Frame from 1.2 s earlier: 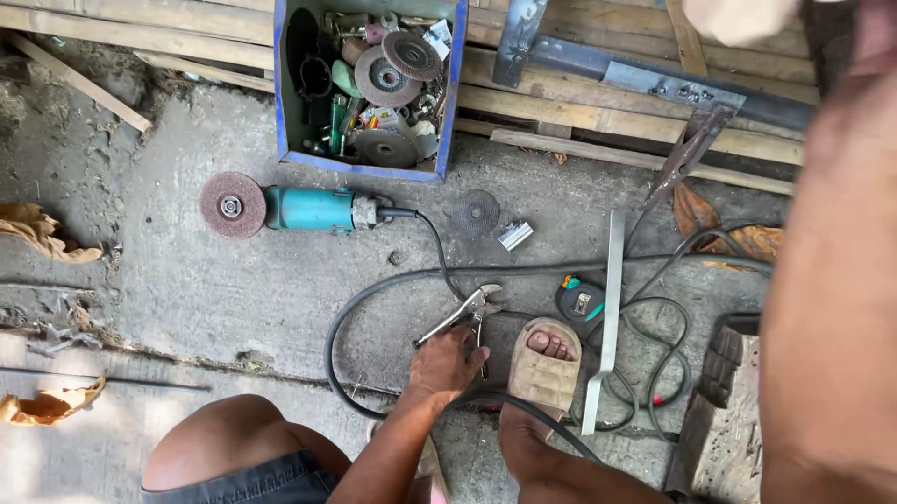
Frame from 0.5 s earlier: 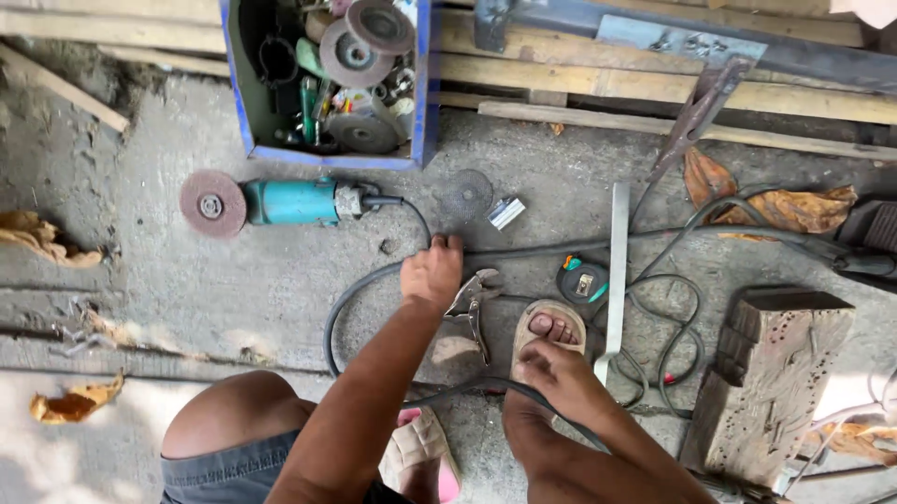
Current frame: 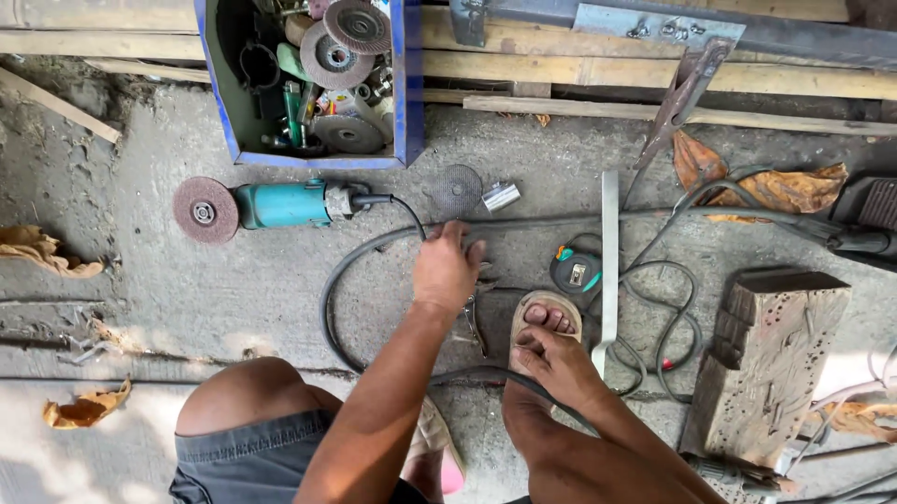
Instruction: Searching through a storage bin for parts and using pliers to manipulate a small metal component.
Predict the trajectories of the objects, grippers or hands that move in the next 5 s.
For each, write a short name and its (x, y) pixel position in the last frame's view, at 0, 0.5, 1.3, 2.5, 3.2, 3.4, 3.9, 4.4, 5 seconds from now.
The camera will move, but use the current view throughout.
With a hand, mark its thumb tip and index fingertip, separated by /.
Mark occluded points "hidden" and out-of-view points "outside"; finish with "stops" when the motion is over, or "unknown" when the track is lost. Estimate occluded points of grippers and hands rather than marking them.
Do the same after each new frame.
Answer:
left hand: (478, 245)/(462, 235) (505, 202)/(501, 199) (432, 278)/(421, 263) (382, 95)/(367, 116) (381, 95)/(368, 118) (382, 94)/(369, 117) stops
right hand: (517, 352)/(517, 340) (516, 349)/(519, 334) (515, 347)/(522, 339) (502, 336)/(514, 334) stops

